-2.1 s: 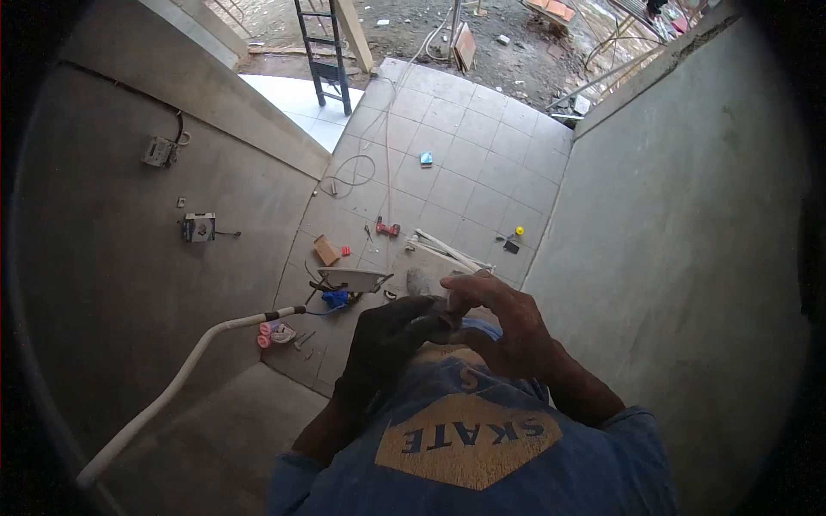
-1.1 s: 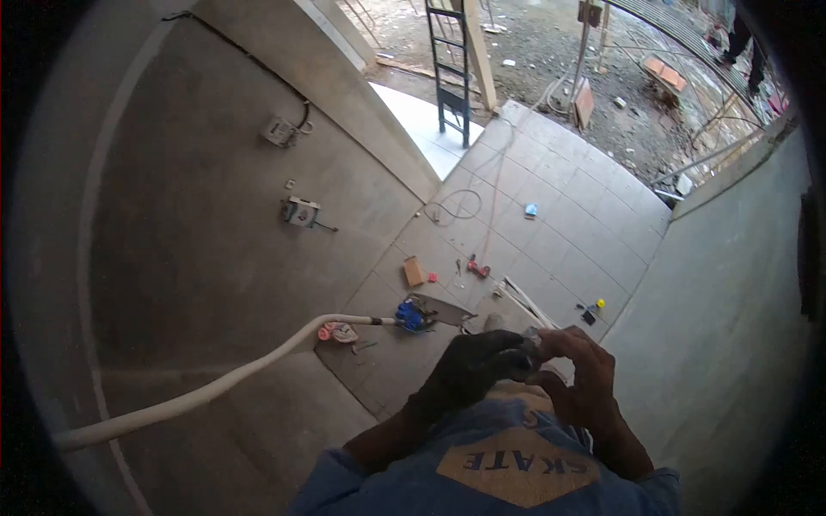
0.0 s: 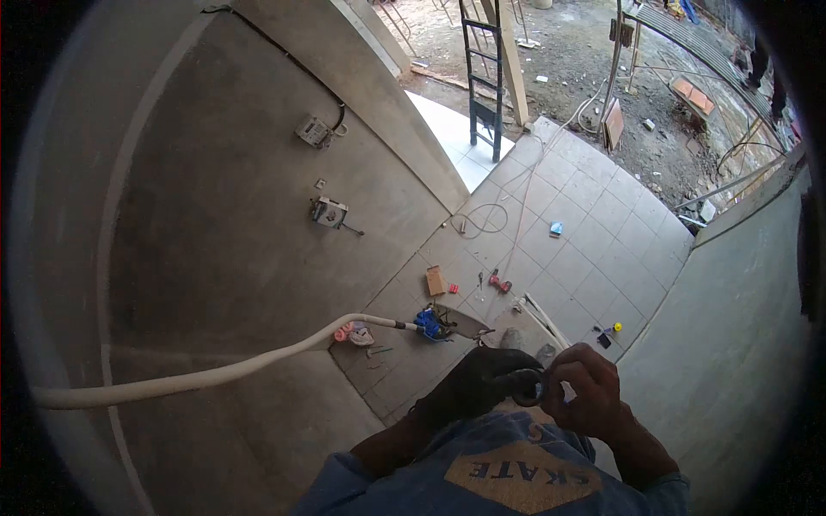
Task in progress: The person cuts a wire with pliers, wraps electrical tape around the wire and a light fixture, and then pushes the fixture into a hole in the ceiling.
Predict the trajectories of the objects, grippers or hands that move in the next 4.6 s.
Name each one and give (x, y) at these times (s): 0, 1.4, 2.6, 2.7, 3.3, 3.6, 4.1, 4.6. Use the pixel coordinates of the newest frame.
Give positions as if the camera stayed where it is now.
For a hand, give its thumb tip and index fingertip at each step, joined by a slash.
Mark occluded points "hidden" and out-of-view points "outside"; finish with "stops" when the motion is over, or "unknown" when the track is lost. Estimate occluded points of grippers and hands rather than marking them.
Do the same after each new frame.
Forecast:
black electrical tape roll: (528, 391) (524, 387) (521, 381) (520, 373) (520, 374) (522, 353) (559, 332) (466, 328)
white sheathed cable with wires: (239, 370) (239, 370) (239, 370) (239, 370) (239, 370) (239, 370) (239, 370) (256, 294)
round flat light fixture: (462, 322) (462, 322) (462, 322) (462, 322) (462, 322) (462, 322) (462, 322) (483, 347)
left hand: (531, 380)/(537, 372) (529, 373)/(533, 373) (523, 375)/(525, 371) (524, 362)/(528, 369) (524, 370)/(528, 368) (534, 379)/(539, 365) (421, 352)/(419, 338) (400, 308)/(416, 305)
right hand: (551, 382)/(556, 382) (546, 381)/(554, 379) (547, 386)/(555, 383) (541, 391)/(550, 374) (536, 377)/(549, 373) (547, 383)/(573, 329) (553, 336)/(551, 311) (468, 329)/(461, 311)

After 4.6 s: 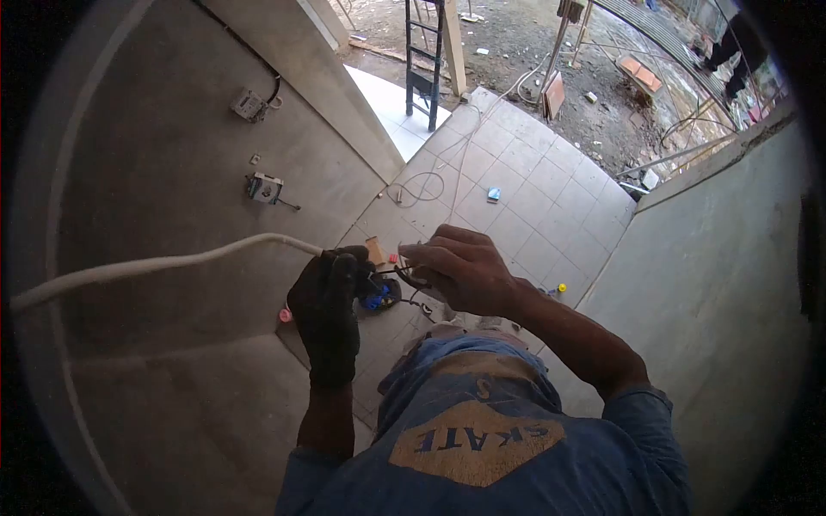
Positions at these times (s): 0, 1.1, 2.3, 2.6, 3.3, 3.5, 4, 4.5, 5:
black electrical tape roll: (413, 273) hidden (487, 247) (467, 239) (461, 248) (458, 251) (470, 245) (468, 254) (475, 268)
white sheathed cable with wires: (194, 259) (211, 244) (242, 283) (242, 277) (249, 287) (236, 268) (235, 281) (237, 285) (234, 266)
round flat light fixture: (432, 294) (453, 300) (458, 248) (456, 256) (455, 281) (455, 288) (459, 268) (459, 287) (454, 297)
left hand: (342, 254)/(359, 253) (438, 272)/(436, 240) (447, 242)/(432, 212) (450, 245)/(428, 208) (451, 261)/(454, 241) (450, 262)/(458, 243) (449, 246)/(441, 221) (454, 259)/(454, 241) (445, 262)/(442, 257)
right hand: (415, 275)/(406, 255) (475, 264)/(466, 247) (476, 277)/(491, 255) (462, 259)/(474, 247) (448, 276)/(467, 259) (448, 279)/(462, 259) (472, 263)/(477, 261) (459, 272)/(475, 268) (456, 291)/(484, 284)

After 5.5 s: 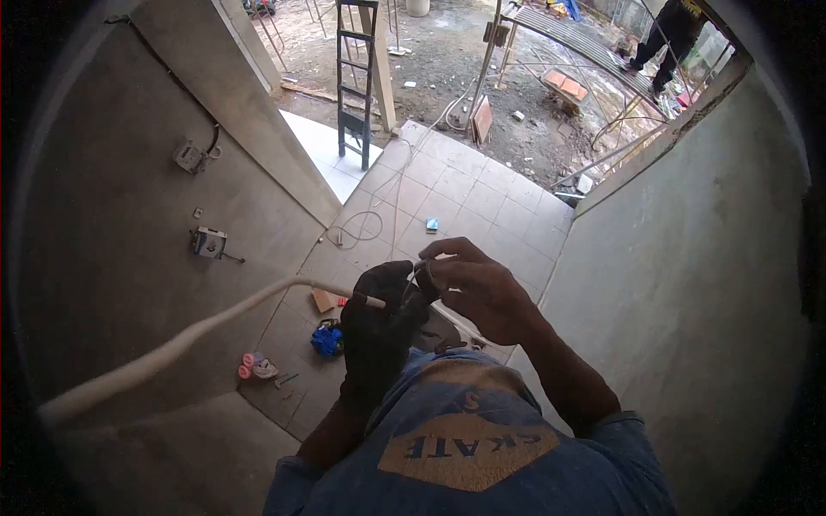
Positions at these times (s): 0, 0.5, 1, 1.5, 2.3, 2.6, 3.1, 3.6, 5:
black electrical tape roll: (425, 280) (422, 278) (450, 279) (413, 272) (413, 269) (417, 247) (458, 285) (420, 253) (450, 249)
white sheathed cable with wires: (213, 322) (237, 356) (221, 338) (233, 348) (235, 342) (240, 342) (229, 335) (234, 346) (231, 344)
round flat light fixture: (436, 330) (430, 321) (430, 314) (433, 326) (438, 334) (441, 324) (431, 318) (443, 315) (434, 297)
left hand: (422, 288)/(409, 272) (413, 291)/(412, 282) (419, 292)/(421, 284) (428, 294)/(428, 285) (432, 299)/(435, 298) (431, 298)/(432, 286) (420, 282)/(429, 274) (436, 300)/(435, 288) (426, 279)/(428, 260)
right hand: (442, 296)/(431, 284) (430, 302)/(428, 290) (458, 295)/(448, 271) (430, 300)/(427, 285) (437, 288)/(412, 268) (416, 282)/(413, 252) (466, 300)/(474, 289) (447, 272)/(413, 250) (449, 275)/(460, 265)

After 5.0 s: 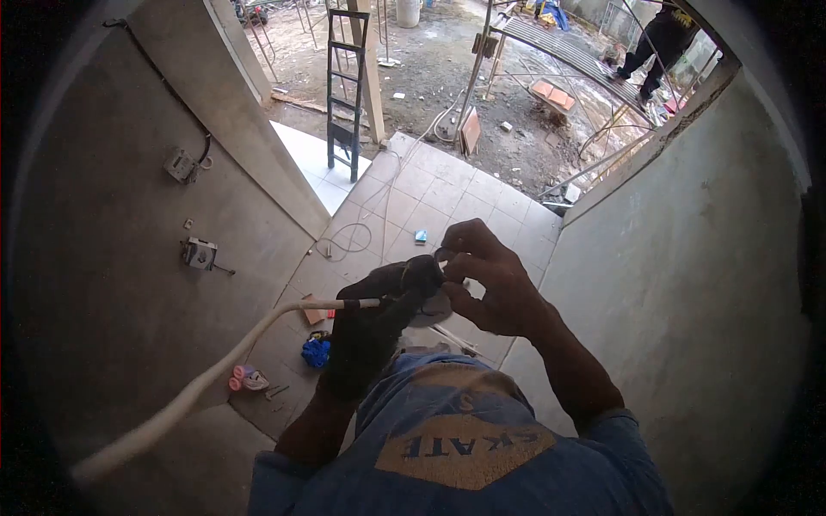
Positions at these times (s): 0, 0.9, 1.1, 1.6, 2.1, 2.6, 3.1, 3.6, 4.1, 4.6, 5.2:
black electrical tape roll: (445, 263) (405, 263) (411, 282) (424, 270) (418, 264) (398, 263) (444, 266) (444, 272) (430, 266) (412, 270) (435, 270)
white sheathed cable with wires: (232, 357) (236, 356) (221, 344) (219, 345) (190, 317) (224, 342) (246, 369) (226, 345) (217, 318) (236, 338) (210, 303)
round flat light fixture: (431, 310) (421, 306) (419, 303) (411, 293) (408, 303) (416, 304) (425, 305) (424, 296) (438, 307) (442, 292) (426, 301)
left hand: (423, 292)/(424, 274) (413, 289)/(407, 275) (399, 270)/(393, 255) (406, 278)/(413, 266) (391, 277)/(394, 267) (411, 281)/(401, 268) (408, 288)/(413, 263) (407, 286)/(424, 256) (417, 301)/(434, 280) (424, 290)/(421, 268) (416, 287)/(417, 279)
right hand: (445, 288)/(455, 278) (404, 292)/(404, 263) (404, 308)/(418, 286) (432, 285)/(430, 276) (425, 284)/(414, 271) (407, 296)/(405, 268) (444, 292)/(444, 275) (449, 299)/(451, 280) (444, 276)/(441, 266) (407, 301)/(399, 270) (441, 288)/(448, 280)

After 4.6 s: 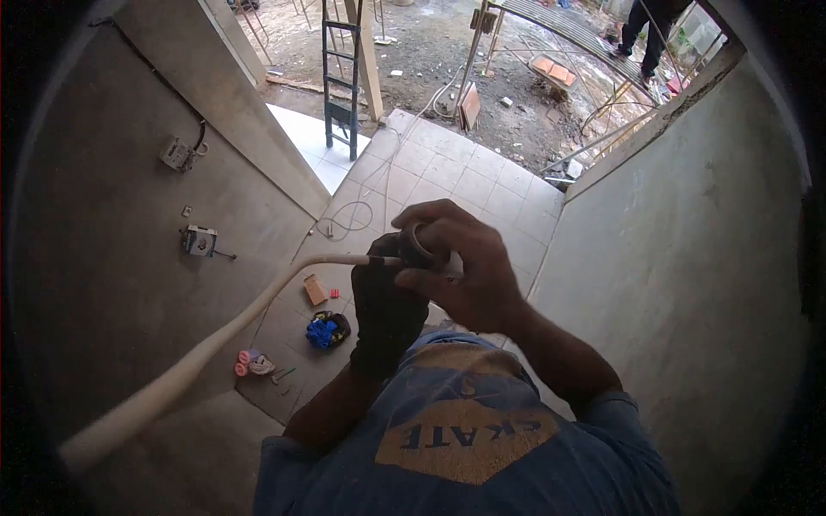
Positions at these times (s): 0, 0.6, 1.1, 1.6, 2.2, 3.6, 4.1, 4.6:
black electrical tape roll: (418, 245) (443, 245) (401, 219) (406, 219) (456, 251) (437, 256) (442, 250) (444, 234)
white sheathed cable with wires: (235, 325) (205, 290) (215, 320) (240, 333) (210, 334) (219, 334) (228, 348) (232, 342)
round flat light fixture: (449, 268) (433, 278) (424, 292) (436, 277) (432, 291) (414, 276) (424, 278) (434, 281)
left hand: (431, 267)/(426, 243) (422, 263)/(423, 255) (420, 261)/(420, 241) (435, 253)/(425, 247) (417, 262)/(423, 253) (400, 246)/(406, 242) (415, 243)/(414, 241) (422, 251)/(418, 256)
right hand: (414, 279)/(405, 246) (449, 264)/(456, 256) (430, 236)/(412, 226) (408, 236)/(402, 217) (449, 279)/(459, 261) (455, 261)/(445, 258) (465, 254)/(451, 254) (487, 242)/(455, 241)

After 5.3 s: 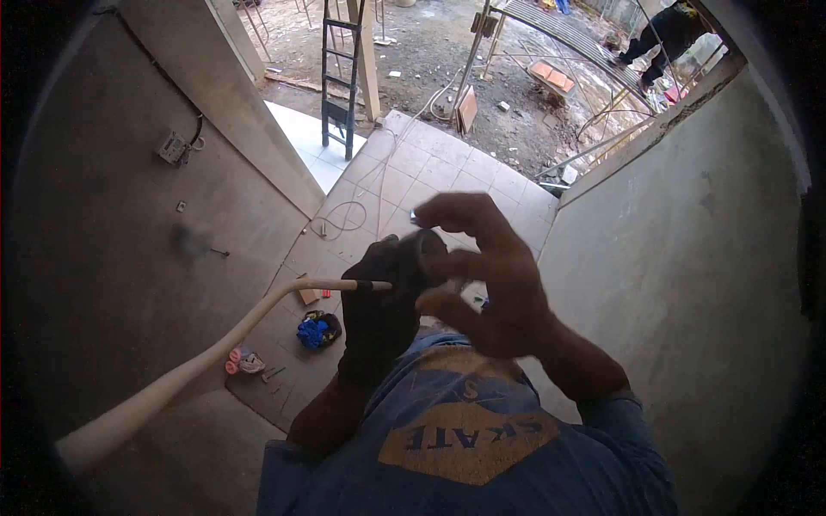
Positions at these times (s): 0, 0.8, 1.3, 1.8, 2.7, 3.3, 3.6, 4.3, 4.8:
black electrical tape roll: (423, 258) (438, 230) (400, 252) (455, 262) (417, 261) (417, 223) (403, 212) (450, 263) (425, 251)
white sheathed cable with wires: (232, 339) (230, 370) (222, 348) (209, 341) (223, 357) (209, 333) (199, 324) (207, 329) (194, 322)
round flat light fixture: (439, 281) (440, 277) (420, 293) (423, 291) (406, 281) hidden hidden (411, 286) hidden
left hand: (428, 269)/(427, 268) (429, 284)/(422, 263) (413, 261)/(404, 258) (408, 259)/(421, 250) (401, 259)/(405, 243) (419, 259)/(407, 255) (409, 258)/(393, 246) (406, 250)/(410, 227) (395, 235)/(396, 237)
right hand: (419, 309)/(428, 271) (459, 252)/(445, 241) (413, 264)/(397, 251) (438, 287)/(455, 267) (406, 299)/(419, 263) (427, 242)/(417, 229) (423, 234)/(410, 221) (425, 297)/(442, 263) (404, 251)/(414, 234)

